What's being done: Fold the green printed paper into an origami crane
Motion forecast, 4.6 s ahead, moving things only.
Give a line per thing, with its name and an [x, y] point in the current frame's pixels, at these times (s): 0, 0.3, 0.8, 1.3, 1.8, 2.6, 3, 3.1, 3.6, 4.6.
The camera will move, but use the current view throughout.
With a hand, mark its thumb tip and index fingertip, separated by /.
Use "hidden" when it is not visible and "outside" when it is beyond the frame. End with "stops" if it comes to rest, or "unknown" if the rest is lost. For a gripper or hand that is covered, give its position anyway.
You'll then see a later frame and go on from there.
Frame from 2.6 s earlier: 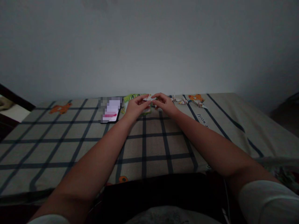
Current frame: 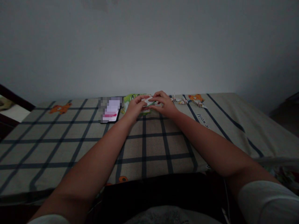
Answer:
right hand: [150, 107]/[148, 102] [150, 105]/[149, 99] stops

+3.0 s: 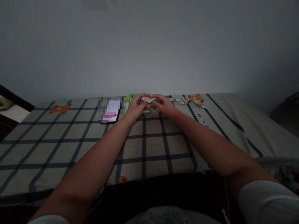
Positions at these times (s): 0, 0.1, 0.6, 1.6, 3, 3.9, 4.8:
left hand: [150, 102]/[149, 97] [151, 103]/[149, 98] [152, 103]/[150, 97] [151, 103]/[151, 100] [150, 102]/[148, 108] [153, 106]/[152, 104] unknown
right hand: [151, 103]/[147, 99] [150, 103]/[147, 100] [151, 101]/[150, 102] [151, 103]/[151, 104] [150, 103]/[152, 104] stops

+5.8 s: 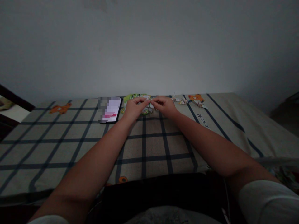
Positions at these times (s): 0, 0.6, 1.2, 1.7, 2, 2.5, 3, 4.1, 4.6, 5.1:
left hand: [151, 100]/[150, 101] [150, 99]/[149, 99] [143, 93]/[146, 93] [148, 97]/[151, 96] [151, 98]/[152, 98] [152, 100]/[150, 100] [151, 99]/[148, 101] [152, 100]/[149, 101] [151, 100]/[149, 101] [151, 101]/[149, 96]
right hand: [150, 103]/[151, 105] [151, 103]/[151, 105] [152, 99]/[151, 100] [153, 97]/[152, 98] [153, 97]/[153, 100] [152, 99]/[153, 101] [150, 101]/[151, 102] [150, 100]/[152, 102] [150, 100]/[153, 101] [152, 98]/[156, 94]

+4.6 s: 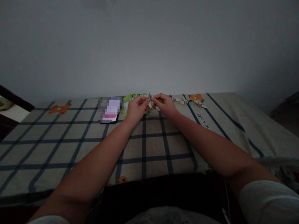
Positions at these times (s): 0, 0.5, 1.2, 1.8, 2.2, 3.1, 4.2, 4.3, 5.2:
left hand: [151, 100]/[149, 101] [151, 101]/[149, 96] [150, 100]/[146, 93] [149, 100]/[146, 94] [151, 101]/[148, 95] [153, 104]/[150, 103] [152, 99]/[151, 101] [151, 99]/[150, 101] [154, 104]/[151, 105]
right hand: [150, 100]/[153, 101] [152, 98]/[157, 94] [150, 100]/[151, 102] [150, 100]/[150, 101] [151, 100]/[152, 99] [150, 101]/[152, 97] [152, 98]/[153, 100] stops

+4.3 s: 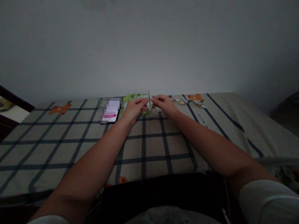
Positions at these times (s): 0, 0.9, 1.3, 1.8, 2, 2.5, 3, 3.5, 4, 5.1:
green and white folded paper: [149, 101] [151, 104] [149, 102] [149, 102] [148, 102] [146, 102] [147, 101] [146, 103] [146, 105] [144, 105]
left hand: [150, 99]/[149, 101] [154, 104]/[151, 105] [151, 100]/[147, 102] [151, 100]/[149, 102] [150, 100]/[148, 103] [147, 98]/[145, 102] [149, 97]/[146, 101] [149, 98]/[145, 100] [149, 98]/[146, 100] [142, 91]/[142, 99]
right hand: [151, 100]/[152, 102] [150, 100]/[152, 102] [149, 101]/[150, 104] [148, 104]/[151, 105] [148, 104]/[151, 106] [147, 106]/[148, 105] [146, 108]/[149, 108] [146, 108]/[149, 111] [146, 110]/[150, 113] [145, 111]/[151, 113]

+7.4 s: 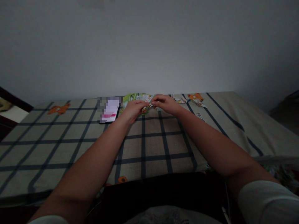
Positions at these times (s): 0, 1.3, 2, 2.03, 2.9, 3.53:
right hand: [151, 104]/[151, 104] [152, 100]/[156, 97] [152, 99]/[155, 97] [153, 99]/[155, 96] [150, 101]/[152, 105] [149, 104]/[152, 108]

